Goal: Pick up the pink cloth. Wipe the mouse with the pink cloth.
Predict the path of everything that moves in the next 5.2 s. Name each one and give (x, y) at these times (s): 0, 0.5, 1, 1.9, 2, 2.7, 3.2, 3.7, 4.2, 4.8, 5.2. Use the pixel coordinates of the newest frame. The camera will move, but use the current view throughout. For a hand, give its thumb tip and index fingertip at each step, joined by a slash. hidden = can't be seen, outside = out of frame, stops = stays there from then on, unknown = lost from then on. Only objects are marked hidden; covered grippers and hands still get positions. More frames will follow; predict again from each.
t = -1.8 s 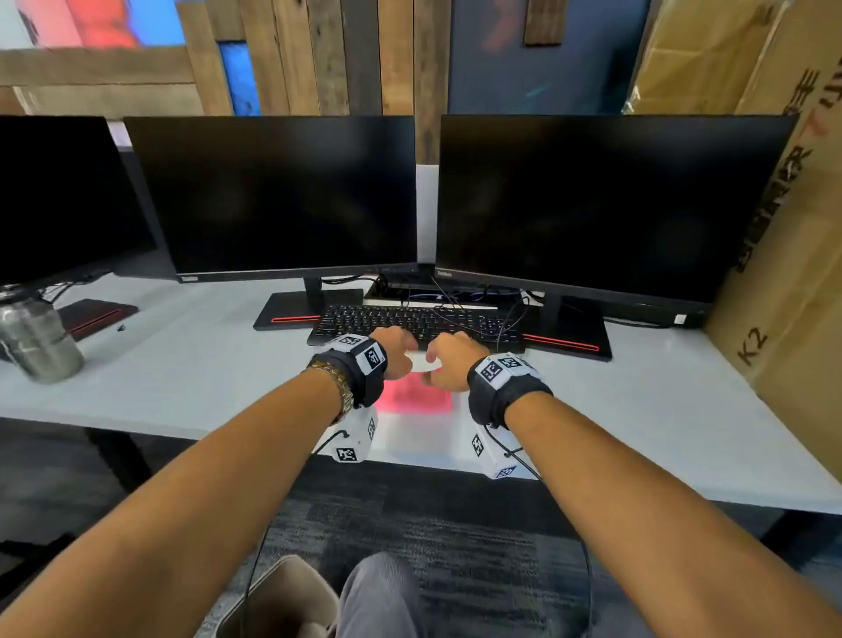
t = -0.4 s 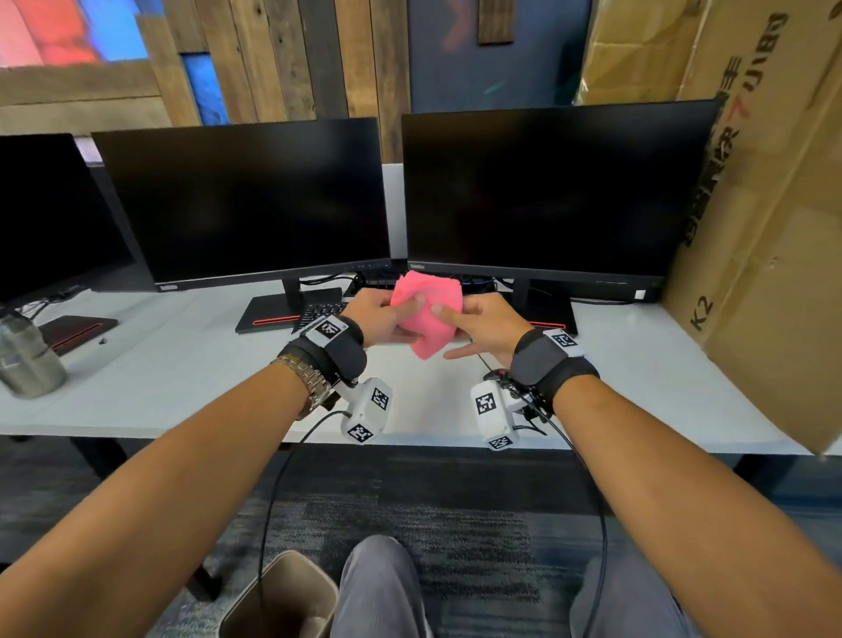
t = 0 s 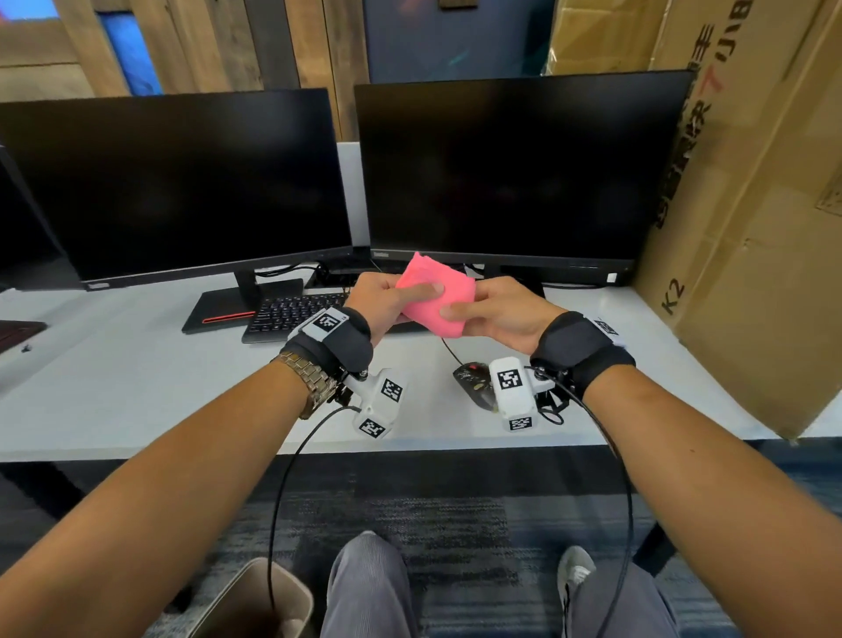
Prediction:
pink cloth: (435, 293) (476, 300) (491, 316) (515, 331) (513, 331) (494, 340) (498, 338) (495, 340) (496, 344) (497, 345) (505, 336)
left hand: (438, 293)/(428, 300) (475, 318)/(472, 293) (486, 328)/(479, 314) (494, 370)/(470, 330) (501, 387)/(464, 341) (516, 413)/(470, 345) (492, 397)/(463, 345) (493, 394)/(471, 343) (496, 394)/(467, 326) (497, 392)/(468, 333) (497, 392)/(469, 336)
right hand: (443, 315)/(435, 306) (478, 326)/(483, 278) (492, 320)/(506, 305) (521, 337)/(525, 332) (516, 341)/(519, 334) (494, 357)/(510, 348) (497, 351)/(514, 345) (491, 353)/(506, 347) (493, 360)/(508, 353) (498, 356)/(511, 351) (500, 349)/(510, 343)

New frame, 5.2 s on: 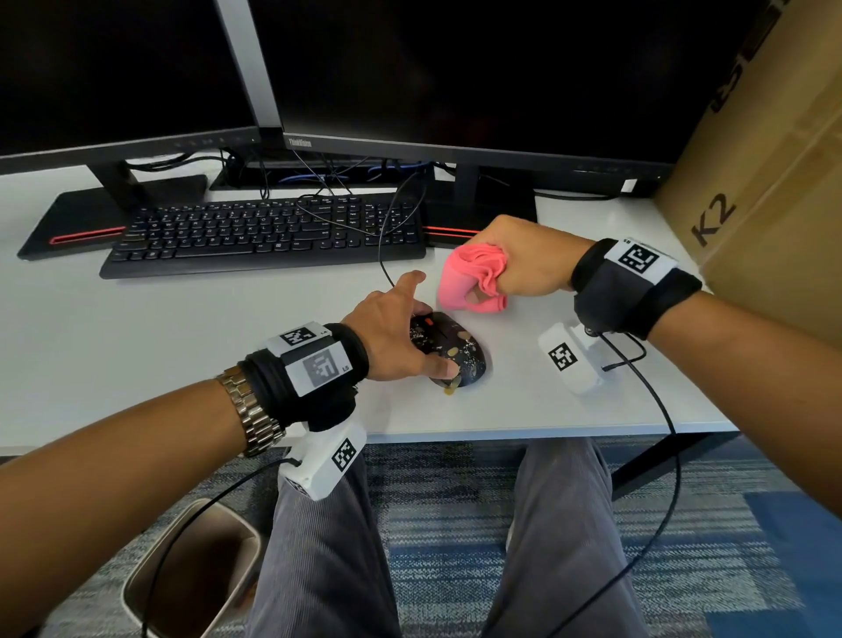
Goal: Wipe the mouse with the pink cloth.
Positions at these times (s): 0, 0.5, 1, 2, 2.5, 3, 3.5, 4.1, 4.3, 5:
pink cloth: (474, 278) (484, 293) (479, 298) (473, 299) (481, 301) (498, 304) (501, 303) (466, 290) (473, 298) (463, 288)
left hand: (454, 367)/(423, 277) (455, 369)/(424, 279) (454, 371)/(428, 283) (454, 370)/(430, 286) (453, 370)/(431, 291) (451, 368)/(431, 295) stops
right hand: (464, 299)/(480, 288) (480, 309)/(475, 299) (474, 321)/(477, 308) (466, 322)/(468, 308) (477, 327)/(471, 308) (491, 323)/(477, 306) (492, 315)/(483, 303) (464, 313)/(444, 305) (470, 317)/(447, 307) (461, 309)/(454, 301)

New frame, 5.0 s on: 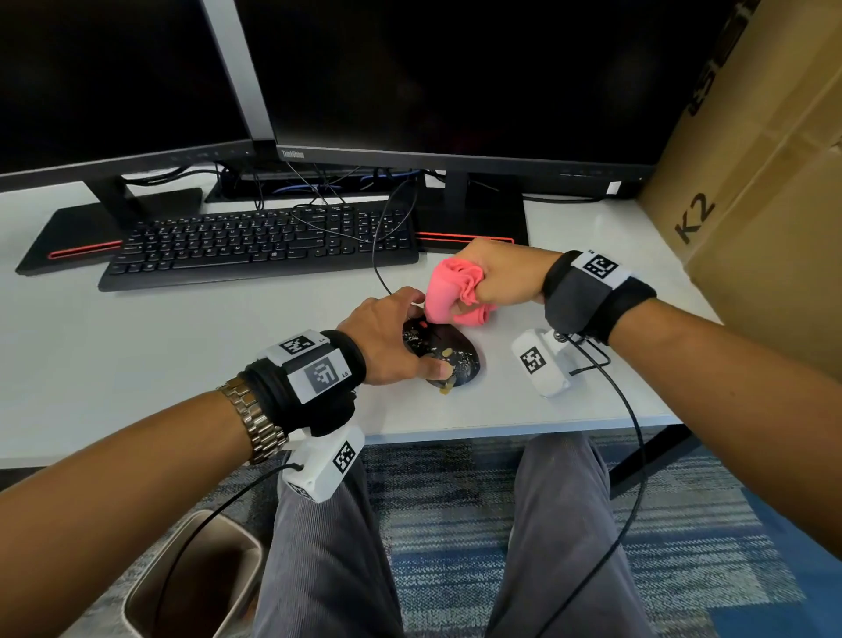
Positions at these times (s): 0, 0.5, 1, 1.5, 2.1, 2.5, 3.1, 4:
pink cloth: (455, 291) (477, 310) (469, 305) (495, 320) (508, 341) (511, 333) (503, 346) (479, 332)
right hand: (454, 311)/(448, 303) (475, 316)/(459, 318) (467, 320)/(447, 311) (488, 344)/(473, 321) (492, 368)/(477, 334) (494, 355)/(485, 332) (488, 367)/(474, 338) (474, 343)/(494, 343)

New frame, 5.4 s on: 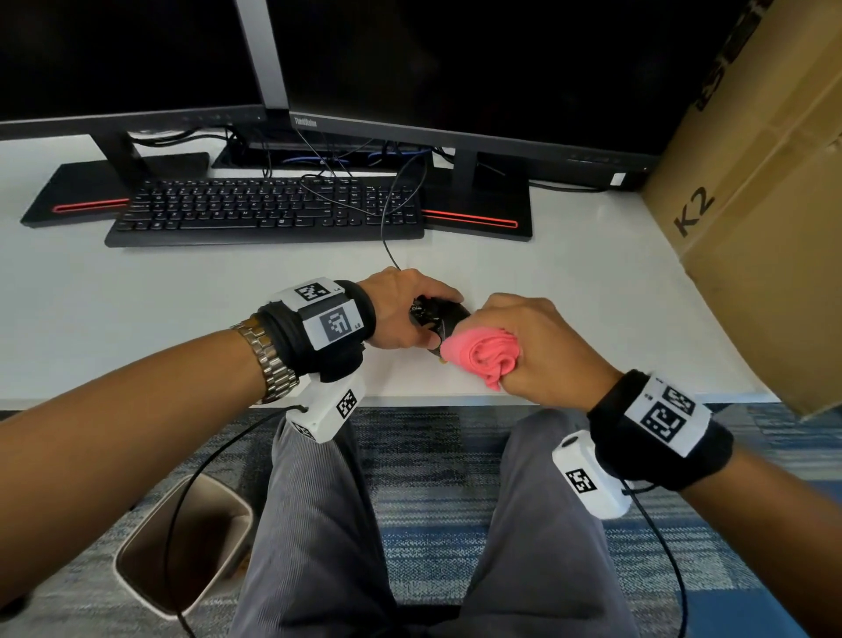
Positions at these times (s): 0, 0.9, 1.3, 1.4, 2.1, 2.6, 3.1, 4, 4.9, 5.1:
pink cloth: (482, 354) (518, 309) (531, 293) (530, 289) (515, 284) (527, 279) (536, 288) (492, 297) (447, 293) (436, 290)
black wired mouse: (441, 321) (445, 322) (442, 278) (444, 275) (439, 280) (437, 276) (445, 277) (436, 307) (413, 314) (412, 315)
left hand: (435, 339)/(460, 295) (428, 343)/(459, 304) (441, 303)/(443, 266) (443, 298)/(444, 262) (441, 301)/(440, 269) (438, 297)/(440, 263) (446, 299)/(448, 263) (428, 336)/(451, 290) (393, 335)/(418, 291) (394, 332)/(410, 294)
right hand: (478, 378)/(450, 345) (507, 322)/(517, 324) (509, 299)/(514, 273) (508, 293)/(514, 268) (494, 292)/(490, 265) (503, 286)/(503, 267) (508, 296)/(508, 270) (462, 311)/(471, 294) (439, 305)/(457, 303) (433, 301)/(452, 302)

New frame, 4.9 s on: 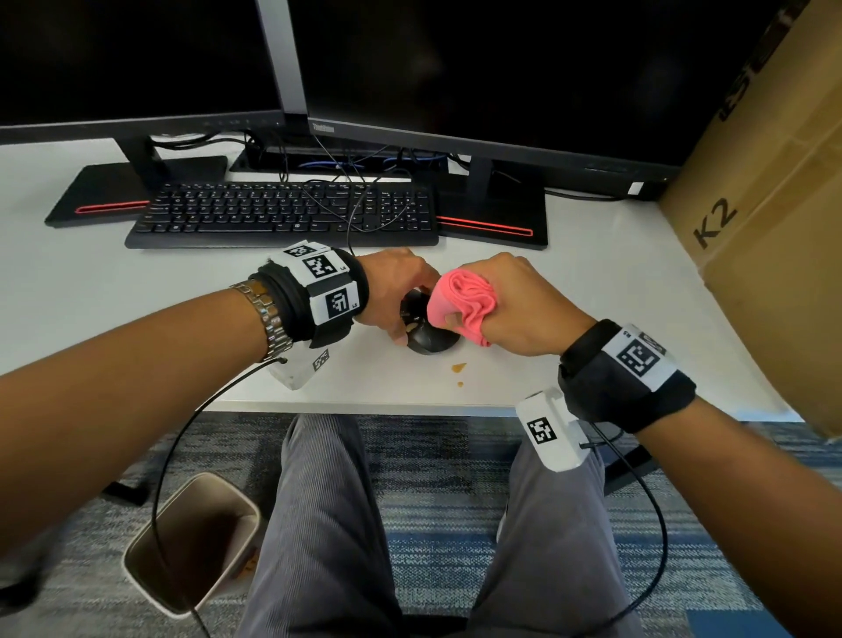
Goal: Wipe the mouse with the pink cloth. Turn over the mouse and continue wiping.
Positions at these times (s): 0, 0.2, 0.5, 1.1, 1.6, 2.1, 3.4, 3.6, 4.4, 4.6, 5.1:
pink cloth: (462, 303) (451, 299) (444, 315) (470, 256) (406, 270) (353, 285) (347, 279) (361, 281) (374, 301) (367, 293) (380, 298)
black wired mouse: (428, 324) (426, 324) (417, 325) (409, 323) (409, 323) (409, 323) (410, 315) (413, 318) stops
left hand: (406, 343)/(432, 299) (407, 340)/(424, 301) (405, 343)/(428, 306) (384, 291)/(427, 230) (394, 249)/(379, 256) (361, 261)/(358, 253) (357, 296)/(336, 294) (368, 301)/(352, 296) (376, 318)/(368, 311) (369, 307)/(354, 302) (382, 305)/(365, 306)
right hand: (454, 314)/(472, 313) (447, 310)/(466, 312) (440, 332)/(444, 321) (452, 273)/(465, 244) (405, 288)/(415, 244) (381, 272)/(381, 233) (403, 358)/(413, 264) (404, 360)/(422, 284) (401, 356)/(435, 329) stops

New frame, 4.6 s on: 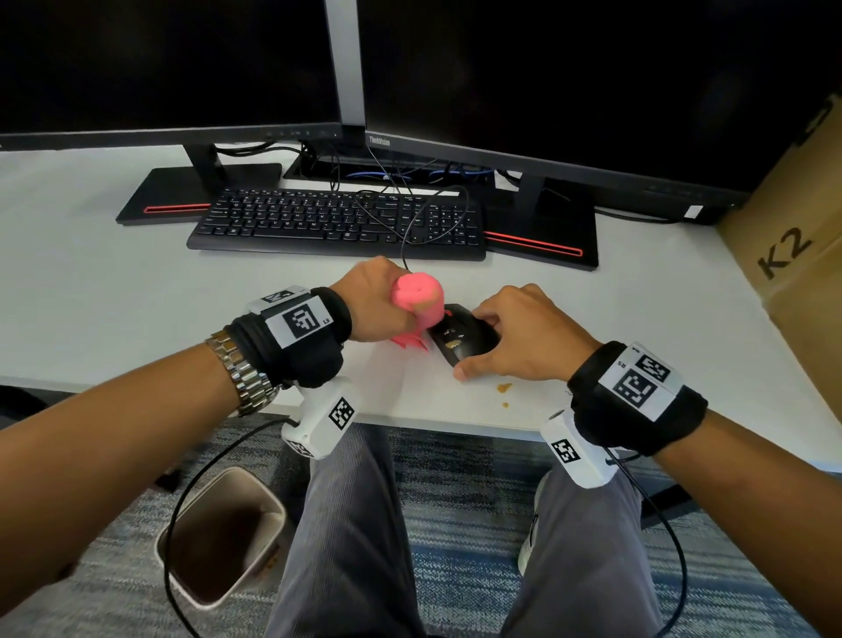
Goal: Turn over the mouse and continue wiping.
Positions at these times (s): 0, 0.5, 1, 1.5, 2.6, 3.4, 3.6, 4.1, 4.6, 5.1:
pink cloth: (417, 306) (429, 312) (428, 316) (433, 326) (421, 320) (437, 356) (397, 309) (427, 275) (463, 286) (518, 274)
left hand: (418, 321)/(404, 315) (431, 320)/(413, 320) (434, 330)/(418, 325) (435, 343)/(430, 338) (422, 340)/(433, 322) (432, 374)/(445, 354) (403, 329)/(410, 313) (433, 299)/(438, 276) (478, 310)/(471, 271) (467, 369)/(436, 277)
right hand: (447, 370)/(481, 345) (447, 371)/(481, 345) (460, 387)/(478, 350) (468, 386)/(478, 344) (463, 388)/(481, 348) (480, 388)/(488, 335) (493, 357)/(482, 296) (476, 356)/(470, 276) (479, 283)/(472, 265) (520, 271)/(535, 251)

